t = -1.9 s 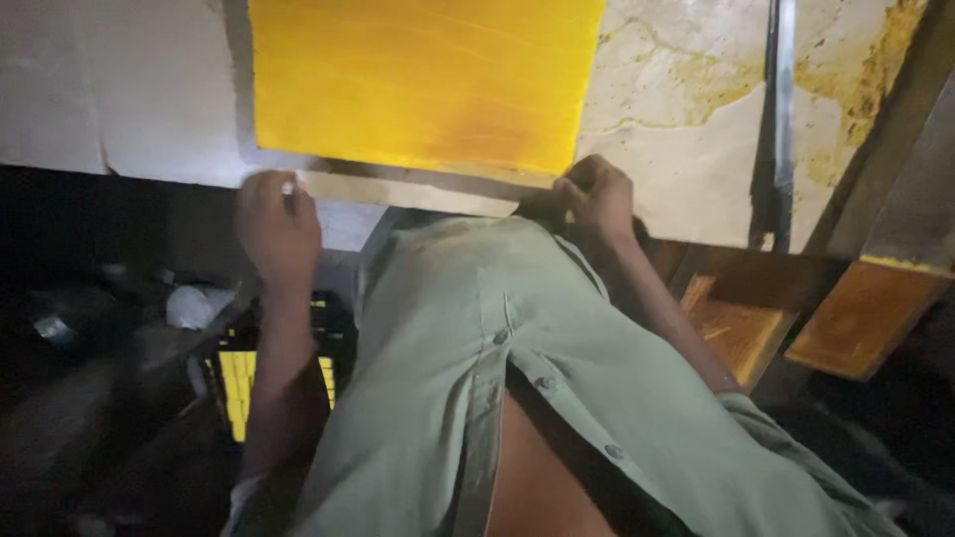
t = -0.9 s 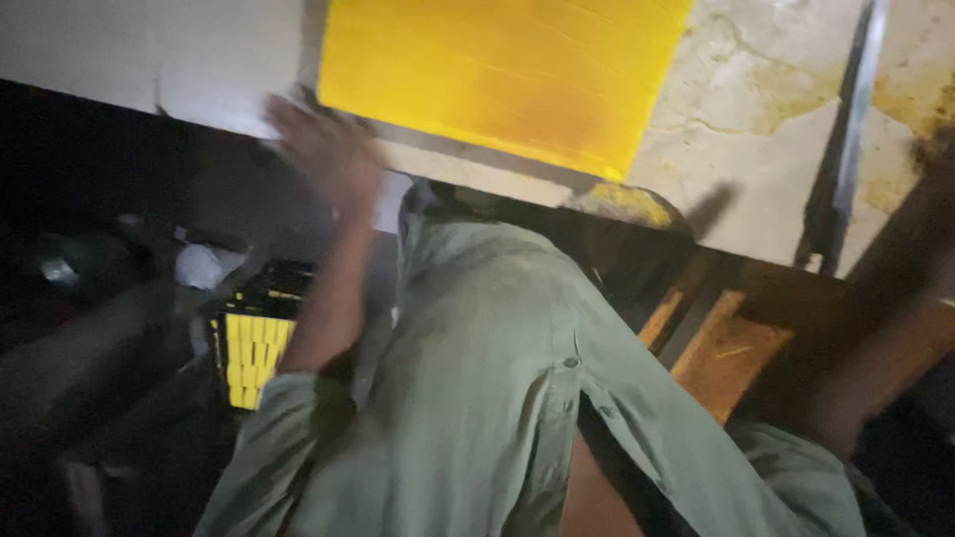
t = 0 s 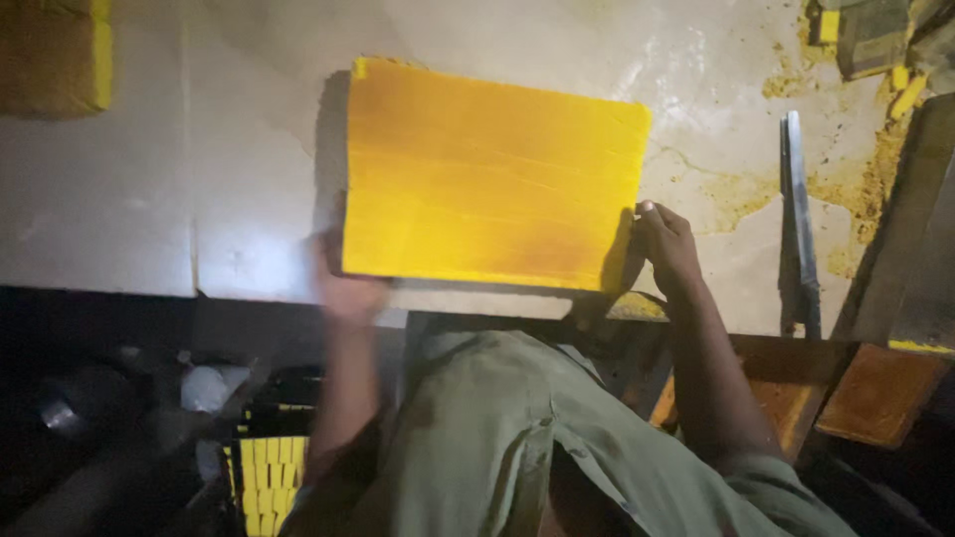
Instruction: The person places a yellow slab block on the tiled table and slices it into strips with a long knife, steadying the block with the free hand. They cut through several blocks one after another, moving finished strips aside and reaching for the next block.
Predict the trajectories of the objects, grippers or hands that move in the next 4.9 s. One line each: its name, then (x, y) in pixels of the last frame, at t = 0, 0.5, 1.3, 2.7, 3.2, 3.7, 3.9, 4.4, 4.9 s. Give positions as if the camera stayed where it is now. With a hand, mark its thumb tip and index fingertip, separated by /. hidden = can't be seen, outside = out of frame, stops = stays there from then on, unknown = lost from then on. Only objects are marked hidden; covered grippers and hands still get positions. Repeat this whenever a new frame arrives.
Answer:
large yellow cake slab with browned top: (492, 176) (497, 85) (455, 108) (467, 166) (464, 158) (478, 158) (486, 159) stops
long knife with dark handle: (794, 221) (794, 221) (794, 221) (794, 221) (794, 221) (761, 210) (664, 169) (500, 108) (504, 112)
long shiny knife with dark handle: (801, 221) (801, 221) (801, 221) (778, 210) (808, 211) (843, 219) stops
left hand: (323, 239)/(359, 204) (389, 155)/(436, 110) (659, 306)/(672, 271) (376, 160)/(355, 107) (349, 238)/(304, 183) (361, 251)/(336, 169) (369, 243)/(345, 157) (377, 259)/(343, 161) (439, 244)/(460, 190)
right hand: (641, 203)/(626, 215) (646, 189)/(628, 196) (602, 311)/(601, 271) (742, 190)/(763, 175) (818, 268)/(849, 254) (700, 278)/(725, 262) (586, 239)/(607, 222) (469, 186)/(500, 168) (468, 205)/(494, 188)

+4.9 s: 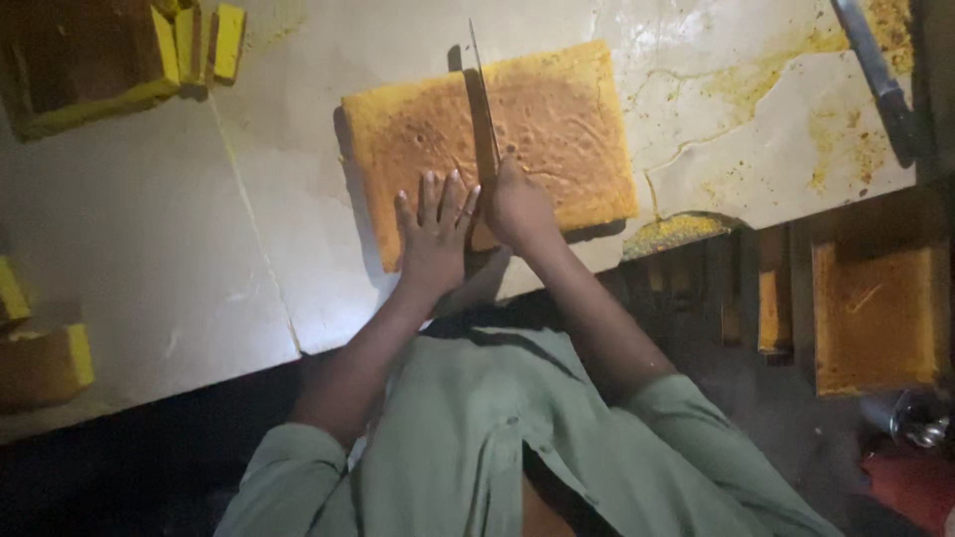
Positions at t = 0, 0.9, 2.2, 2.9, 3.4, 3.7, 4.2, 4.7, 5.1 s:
long knife with dark handle: (488, 107) (511, 226) (414, 88) (445, 243) (486, 237) (555, 141) (545, 70) (550, 57) (580, 212)
left hand: (476, 241)/(474, 185) (496, 241)/(480, 172) (424, 267)/(404, 208) (434, 256)/(399, 188) (431, 263)/(392, 196) (427, 267)/(392, 203) (456, 268)/(426, 196) (550, 227)/(533, 169) (555, 224)/(546, 166)
right hand: (487, 197)/(505, 174) (517, 283)/(529, 245) (422, 156)/(436, 150) (466, 298)/(470, 271) (508, 320)/(514, 293) (563, 222)/(573, 197) (558, 151)/(561, 149) (534, 161)/(555, 127) (593, 273)/(595, 253)

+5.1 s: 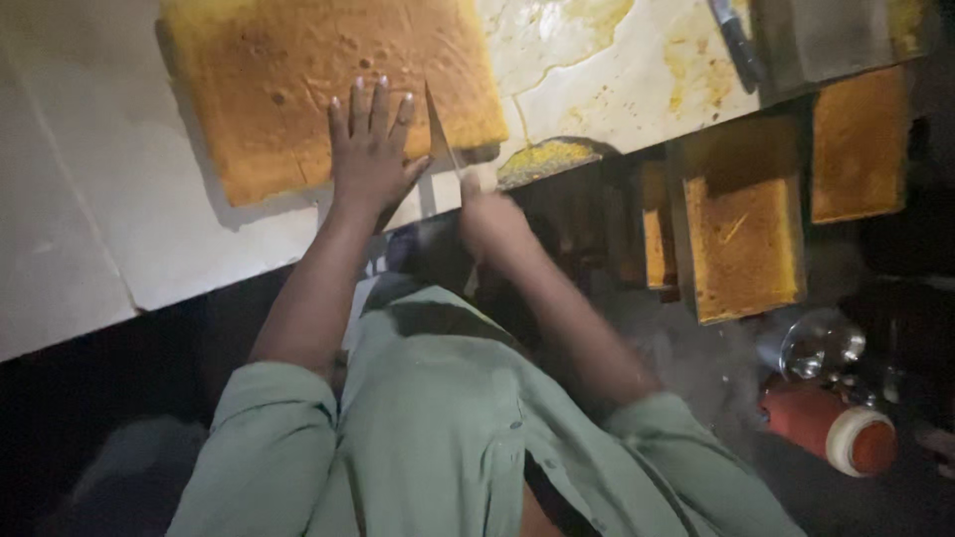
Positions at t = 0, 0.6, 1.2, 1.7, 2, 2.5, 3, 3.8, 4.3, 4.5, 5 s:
large yellow cake slab with browned top: (336, 78) (333, 74) outside (606, 43) stops
long knife with dark handle: (446, 137) (506, 187) (583, 84) (450, 45) (499, 145) (463, 179) (409, 108) (503, 190) (470, 172) (415, 148) (302, 10)
narrow rectangular cake block: hidden hidden (478, 39) (296, 81) (296, 81) (336, 178) (334, 189) (338, 190) (298, 127) (299, 122) (305, 116)
short yellow cake trimming: hidden hidden hidden hidden hidden hidden hidden (434, 102) outside stops
left hand: (429, 159)/(410, 93) (263, 134)/(229, 71) (485, 2)/outside (208, 200)/(153, 182) (445, 153)/(433, 88) (414, 197)/(389, 112) (418, 161)/(400, 113) (409, 133)/(405, 110) (326, 60)/(296, 14) (314, 57)/outside (308, 47)/(295, 3)
right hand: (472, 208)/(474, 188) (484, 265)/(499, 240) (528, 168)/(539, 157) (471, 147)/(460, 127) (509, 223)/(514, 213) (488, 268)/(490, 243) (445, 202)/(453, 177) (503, 276)/(514, 258) (488, 261)/(498, 241) (440, 252)/(448, 219) (310, 103)/(333, 74)

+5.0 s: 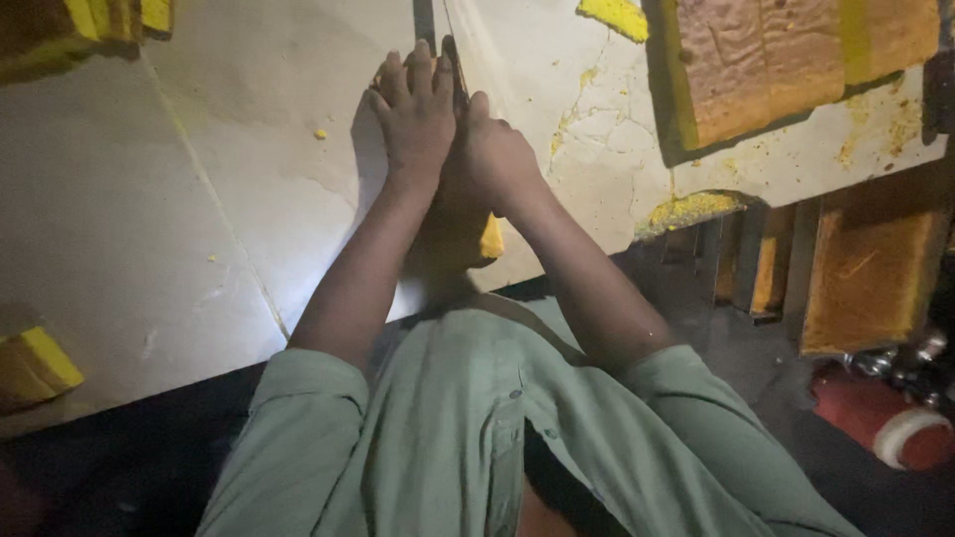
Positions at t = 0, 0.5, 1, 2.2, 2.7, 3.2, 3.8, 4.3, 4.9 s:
long knife with dark handle: (455, 52) (480, 138) (481, 159) (476, 277) outside (589, 174) (559, 143) (567, 177) (565, 198)
narrow rectangular cake block: (445, 161) (441, 164) (440, 167) outside (364, 53) (492, 240) stops
long yellow cake trimming: hidden hidden hidden (505, 121) (659, 29) hidden hidden hidden hidden
left hand: (449, 83)/(442, 37) (462, 114)/(443, 58) (470, 205)/(467, 162) (373, 89)/(344, 21) (421, 74)/outside (536, 263)/(551, 186) (568, 212)/(557, 169) (568, 213)/(554, 169) (567, 214)/(546, 165)
right hand: (454, 153)/(479, 120) (495, 217)/(503, 187) (497, 240)/(503, 210) (571, 271)/(560, 235) (648, 65)/(664, 52) (616, 269)/(622, 246) (584, 257)/(594, 219) (589, 273)/(597, 230) (594, 296)/(599, 253)

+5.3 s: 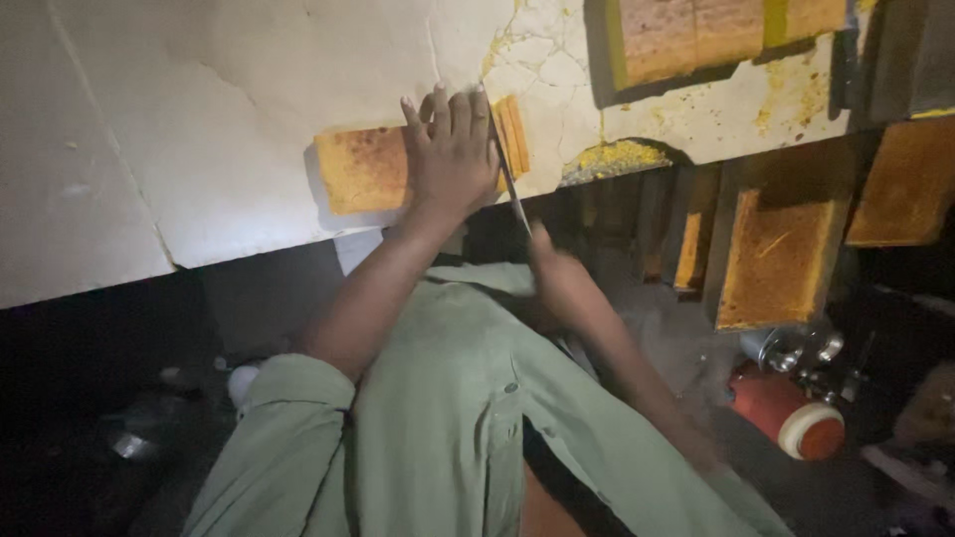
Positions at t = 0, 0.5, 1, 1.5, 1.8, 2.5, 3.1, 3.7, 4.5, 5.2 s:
long knife with dark handle: (506, 167) (474, 69) (481, 104) (488, 165) (460, 76) (455, 90) (441, 73) (436, 72) (461, 175) (473, 204)
left hand: (492, 146)/(474, 89) (481, 138)/(467, 83) (478, 142)/(460, 86) (477, 149)/(457, 93) (470, 138)/(450, 83) (462, 141)/(444, 88) (453, 143)/(435, 88) (448, 140)/(429, 85) (444, 149)/(422, 93) (437, 152)/(414, 98)
right hand: (515, 282)/(532, 223) (487, 200)/(506, 160) (499, 226)/(514, 178) (513, 259)/(519, 245) (471, 217)/(496, 163) (476, 230)/(491, 172) (459, 221)/(480, 166) (454, 213)/(471, 156) (480, 278)/(489, 221) (487, 280)/(487, 252)

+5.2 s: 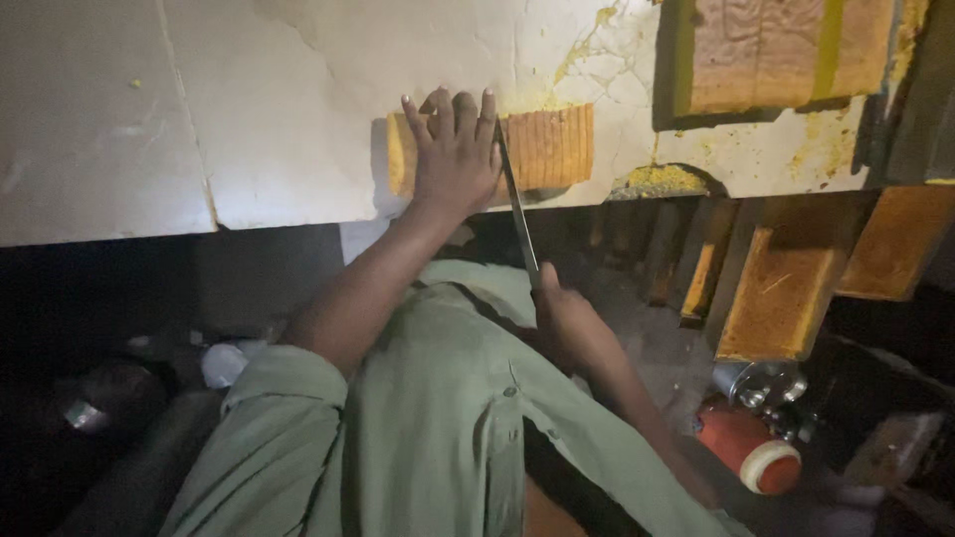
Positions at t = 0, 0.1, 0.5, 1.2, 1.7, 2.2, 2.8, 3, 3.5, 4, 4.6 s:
long knife with dark handle: (518, 206) (504, 175) (497, 149) (502, 196) (477, 116) (467, 71) (463, 98) (457, 116) (453, 81) (459, 124) (454, 152)
left hand: (495, 150)/(484, 94) (495, 149)/(483, 93) (487, 146)/(475, 91) (481, 150)/(468, 93) (474, 145)/(461, 88) (467, 132)/(453, 77) (464, 133)/(446, 74) (453, 133)/(441, 80) (450, 133)/(439, 77) (452, 144)/(436, 88) (444, 148)/(427, 89)
right hand: (521, 283)/(525, 255) (512, 277)/(521, 241) (489, 269)/(515, 219) (494, 307)/(521, 247) (480, 250)/(502, 191) (462, 216)/(483, 174) (455, 218)/(477, 156) (460, 253)/(483, 182) (455, 212)/(478, 165) (466, 246)/(481, 189) (467, 252)/(484, 220)

